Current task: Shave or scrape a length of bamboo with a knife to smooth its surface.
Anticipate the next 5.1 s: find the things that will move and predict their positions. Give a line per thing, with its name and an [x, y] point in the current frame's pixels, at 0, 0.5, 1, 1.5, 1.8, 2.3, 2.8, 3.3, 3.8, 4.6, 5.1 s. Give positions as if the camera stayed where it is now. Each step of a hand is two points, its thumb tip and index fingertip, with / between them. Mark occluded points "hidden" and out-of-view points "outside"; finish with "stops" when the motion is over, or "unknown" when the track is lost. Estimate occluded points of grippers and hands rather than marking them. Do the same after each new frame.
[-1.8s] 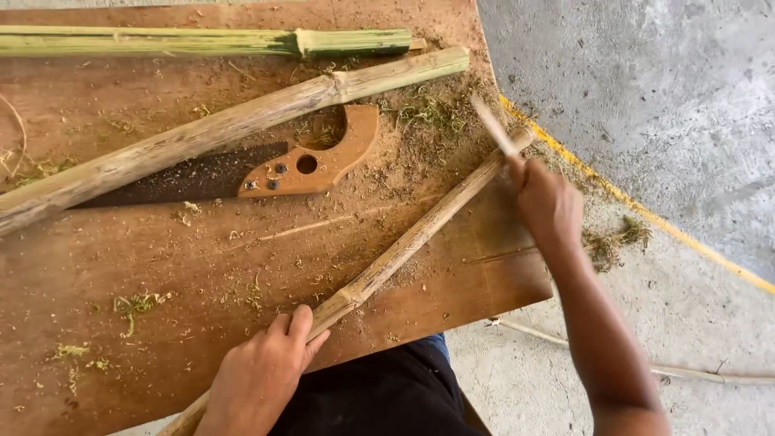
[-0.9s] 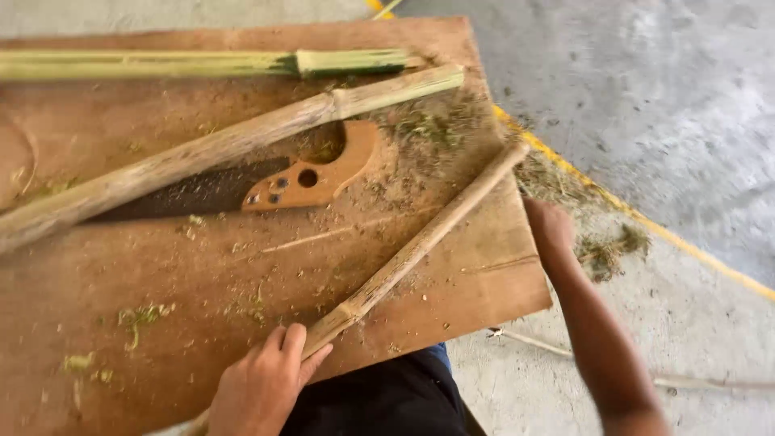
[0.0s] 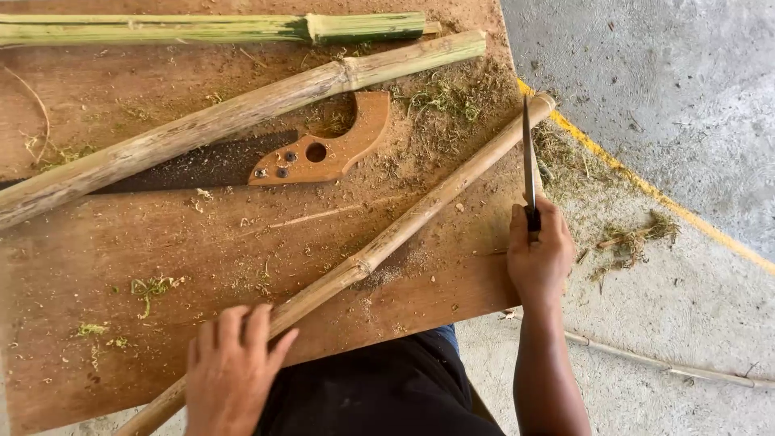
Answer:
tan scraped bamboo pole: [361, 264] [375, 262] [382, 251] [384, 248] [383, 250] [383, 249] [388, 242] [382, 267] stops
black-handled knife: [530, 182] [495, 190] [414, 230] [467, 174] [426, 207] [462, 164] [458, 160] [547, 116] [544, 108] [528, 123] [547, 104]
left hand: [294, 336]/[262, 308] [300, 346]/[280, 325] [314, 331]/[288, 326] [313, 327]/[283, 320] [310, 330]/[286, 326] [311, 330]/[286, 320] [312, 331]/[289, 319] [309, 339]/[283, 331] [309, 337]/[286, 339] [309, 348]/[280, 349] [300, 349]/[280, 339]
right hand: [518, 209]/[531, 202] [496, 224]/[504, 199] [448, 249]/[451, 238] [490, 212]/[493, 202] [484, 209]/[490, 203] [498, 194]/[509, 184] [498, 178]/[502, 174] [567, 127]/[577, 133] [558, 125]/[565, 139] [556, 143]/[561, 142] [563, 133]/[572, 130]

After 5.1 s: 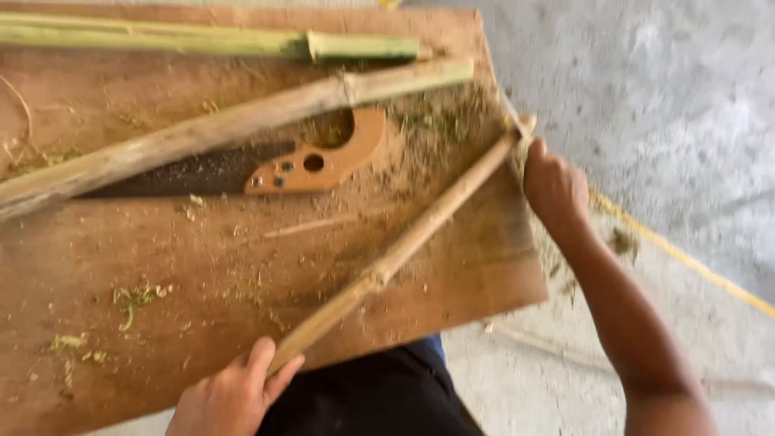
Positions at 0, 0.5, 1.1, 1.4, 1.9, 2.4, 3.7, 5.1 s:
tan scraped bamboo pole: [373, 280] [373, 278] [375, 278] [376, 277] [373, 283] [373, 279] [386, 265] [383, 263]
black-handled knife: [521, 127] [499, 157] [526, 129] [465, 189] [423, 230] [524, 143] [483, 176] [524, 132]
left hand: [289, 371]/[267, 361] [290, 363]/[257, 366] [292, 370]/[265, 363] [286, 360]/[278, 326] [288, 362]/[273, 338] [297, 358]/[272, 327] [362, 305]/[339, 294] [368, 304]/[335, 308]
right hand: [536, 154]/[544, 151] [516, 194]/[527, 193] [539, 159]/[546, 165] [493, 222]/[500, 202] [547, 144]/[552, 147] [528, 154]/[536, 169] [493, 206]/[505, 188] [524, 178]/[535, 168]

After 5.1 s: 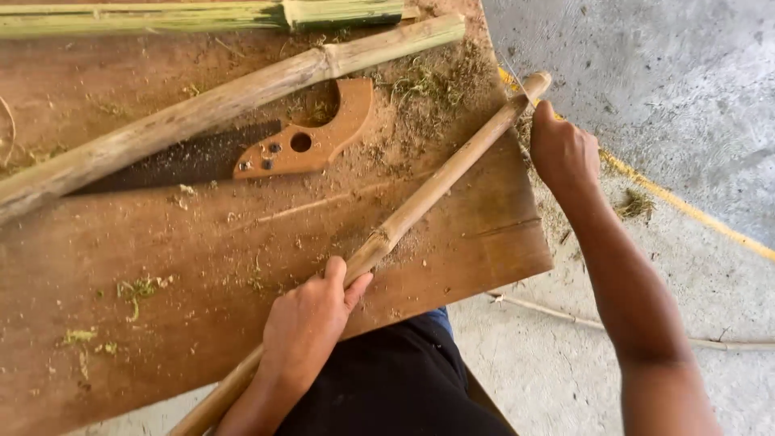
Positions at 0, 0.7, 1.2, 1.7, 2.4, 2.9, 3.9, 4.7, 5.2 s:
tan scraped bamboo pole: [380, 242] [346, 271] [347, 270] [349, 280] [344, 272] [349, 262] stops
black-handled knife: [527, 97] [481, 140] [448, 167] [517, 120] [439, 167] [522, 97] [509, 129] [511, 138] [471, 147]
left hand: [367, 284]/[334, 290] [326, 310]/[299, 311] [327, 310]/[300, 312] [331, 304]/[301, 304] [324, 306]/[294, 316] [330, 309]/[300, 314] [325, 303]/[290, 313] [329, 299]/[300, 301] [330, 299]/[299, 297]
right hand: [528, 146]/[540, 135] [498, 170]/[508, 171] [534, 115]/[535, 116] [530, 143]/[536, 144] [522, 128]/[530, 124] [529, 148]/[540, 151] [517, 155]/[531, 153] [508, 164]/[515, 163] [479, 178]/[492, 167]

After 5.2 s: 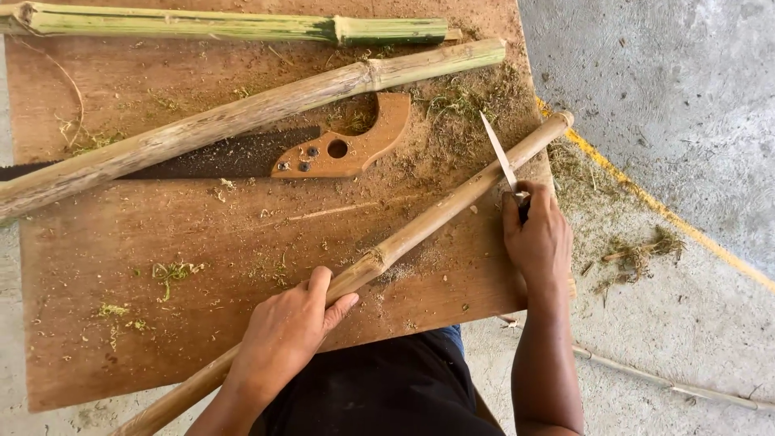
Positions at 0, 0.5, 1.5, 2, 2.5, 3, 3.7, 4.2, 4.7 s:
tan scraped bamboo pole: [375, 260] [373, 260] [369, 268] [356, 270] [329, 275] [299, 283] [285, 307] [285, 298] [286, 299]
black-handled knife: [505, 165] [448, 210] [550, 139] [528, 192] [469, 209] [390, 200] [503, 55] [380, 161] [371, 183]
left hand: [354, 298]/[324, 293] [355, 296]/[325, 296] [355, 293]/[320, 298] [340, 307]/[308, 308] [316, 317]/[286, 311] [286, 330]/[264, 335] [276, 359]/[257, 351] [271, 340]/[250, 346] [275, 339]/[244, 328]
right hand: [510, 195]/[524, 186] [471, 237]/[476, 230] [565, 155]/[571, 158] [523, 203]/[536, 185] [457, 250]/[461, 221] [418, 211]/[438, 206] [505, 94]/[519, 118] [412, 177]/[435, 183] [395, 195]/[420, 202]

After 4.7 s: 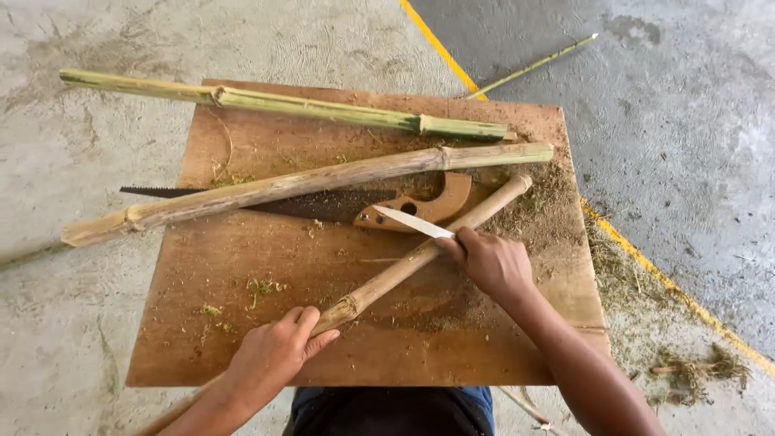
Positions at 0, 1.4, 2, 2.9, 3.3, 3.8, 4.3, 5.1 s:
tan scraped bamboo pole: [349, 308] [373, 303] [380, 308] [387, 309] [387, 309] [379, 306] [384, 316] [372, 319]
black-handled knife: [427, 228] [476, 219] [502, 203] [454, 269] [547, 211] [481, 247] [549, 213] [600, 228]
left hand: [336, 337]/[312, 325] [365, 328]/[336, 331] [368, 333]/[345, 330] [382, 330]/[357, 324] [382, 330]/[356, 325] [377, 325]/[351, 327] [378, 331]/[351, 338] [365, 331]/[337, 343]
right hand: [446, 239]/[466, 250] [493, 239]/[509, 247] [510, 227]/[528, 237] [478, 289]/[492, 300] [556, 232]/[566, 254] [516, 267]/[517, 254] [553, 245]/[556, 224] [594, 258]/[608, 279]

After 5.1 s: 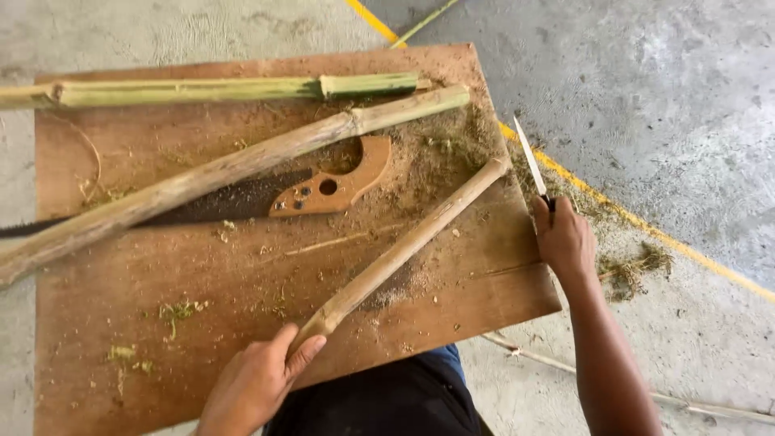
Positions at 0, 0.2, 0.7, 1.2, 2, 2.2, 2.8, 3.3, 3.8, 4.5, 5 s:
tan scraped bamboo pole: [325, 321] [321, 321] [273, 313] [280, 324] [299, 318] [297, 321] [319, 308] [327, 313] [297, 314] [353, 305] [351, 303]
black-handled knife: [535, 173] [518, 178] [465, 245] [545, 159] [523, 165] [471, 195] [563, 205] [474, 225] [643, 202] [457, 238] [431, 218]
left hand: [318, 338]/[293, 356] [316, 351]/[292, 348] [274, 341]/[250, 337] [276, 352]/[254, 339] [291, 349]/[268, 352] [297, 350]/[272, 339] [298, 346]/[278, 318] [306, 356]/[288, 339] [283, 353]/[263, 328] [337, 337]/[320, 313] [335, 332]/[321, 314]
right hand: [534, 205]/[551, 222] [521, 212]/[532, 218] [481, 278]/[484, 263] [548, 187]/[548, 186] [528, 195]/[528, 199] [490, 213]/[492, 201] [561, 236]/[565, 231] [470, 261]/[479, 250] [593, 255]/[607, 250] [476, 258]/[482, 245] [473, 242]/[466, 221]

